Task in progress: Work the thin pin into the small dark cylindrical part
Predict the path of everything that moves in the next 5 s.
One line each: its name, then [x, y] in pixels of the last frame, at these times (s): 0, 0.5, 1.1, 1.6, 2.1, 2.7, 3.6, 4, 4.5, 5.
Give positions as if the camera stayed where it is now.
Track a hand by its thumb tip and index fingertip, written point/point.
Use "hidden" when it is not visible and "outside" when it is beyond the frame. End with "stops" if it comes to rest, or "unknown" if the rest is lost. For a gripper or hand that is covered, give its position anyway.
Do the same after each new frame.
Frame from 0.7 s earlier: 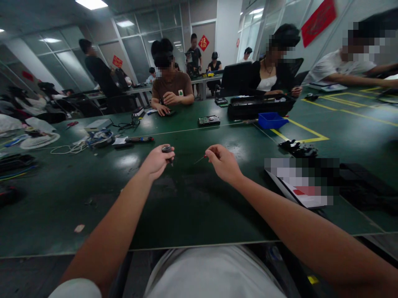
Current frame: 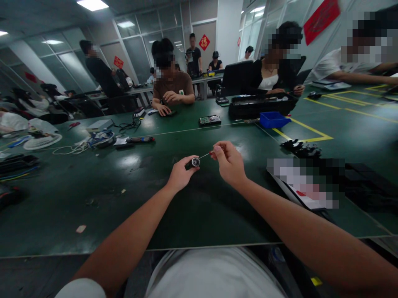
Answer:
right hand: [216, 147]/[214, 148] [215, 147]/[213, 149] [210, 152]/[208, 153] [214, 147]/[212, 148] [215, 146]/[213, 149] [218, 145]/[215, 148] [212, 148]/[210, 151] [215, 147]/[213, 150] stops

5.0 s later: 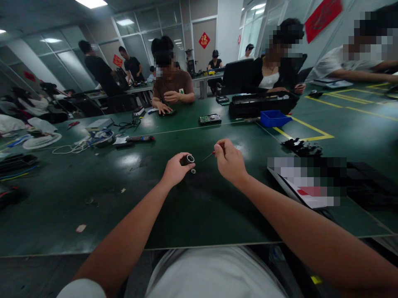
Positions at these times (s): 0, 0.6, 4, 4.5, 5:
small dark cylinder with silver rim: [187, 160] [187, 168] hidden hidden hidden
left hand: [194, 165]/[192, 156] [193, 171]/[192, 167] unknown

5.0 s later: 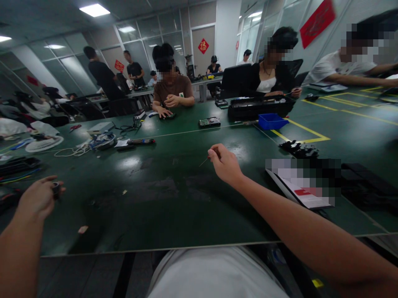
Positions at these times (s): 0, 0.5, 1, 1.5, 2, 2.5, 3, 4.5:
small dark cylinder with silver rim: hidden [172, 160] [192, 163] stops

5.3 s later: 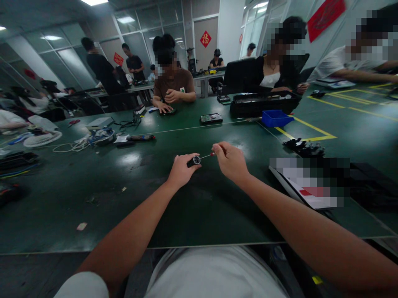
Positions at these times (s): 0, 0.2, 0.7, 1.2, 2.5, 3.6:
thin metal pin with red handle: [209, 155] [209, 155] [211, 151] [210, 153] [210, 155] [220, 149]
left hand: [200, 165]/[200, 155] [200, 165]/[200, 156] [199, 162]/[200, 152] [199, 163]/[200, 153] [199, 166]/[200, 156] [208, 165]/[205, 163]
right hand: [215, 146]/[212, 151] [216, 147]/[211, 146] [221, 140]/[218, 146] [218, 143]/[216, 147] [218, 145]/[216, 149] [216, 145]/[216, 144]

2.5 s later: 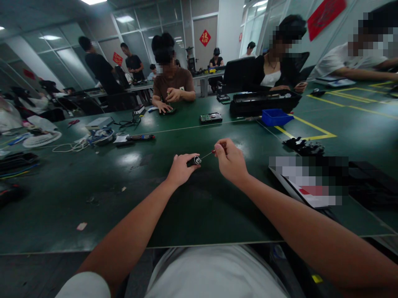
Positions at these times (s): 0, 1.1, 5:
thin metal pin with red handle: [210, 154] [220, 149] [216, 150]
left hand: [199, 165]/[200, 155] [207, 164]/[204, 162] [77, 169]/[79, 166]
right hand: [217, 145]/[215, 148] [216, 144]/[215, 143] [207, 150]/[207, 150]

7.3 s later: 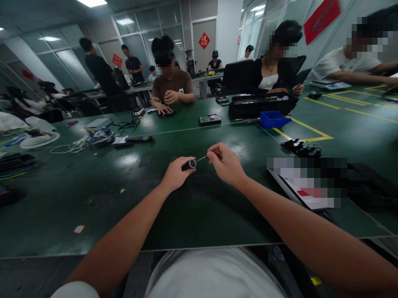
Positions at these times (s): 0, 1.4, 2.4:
thin metal pin with red handle: [203, 158] [207, 158] [207, 150]
small dark cylinder with silver rim: [190, 165] [189, 164] [203, 174]
left hand: [194, 169]/[196, 159] [193, 167]/[194, 155] [211, 177]/[212, 171]
right hand: [208, 153]/[208, 154] [216, 145]/[214, 150] [215, 147]/[214, 145]

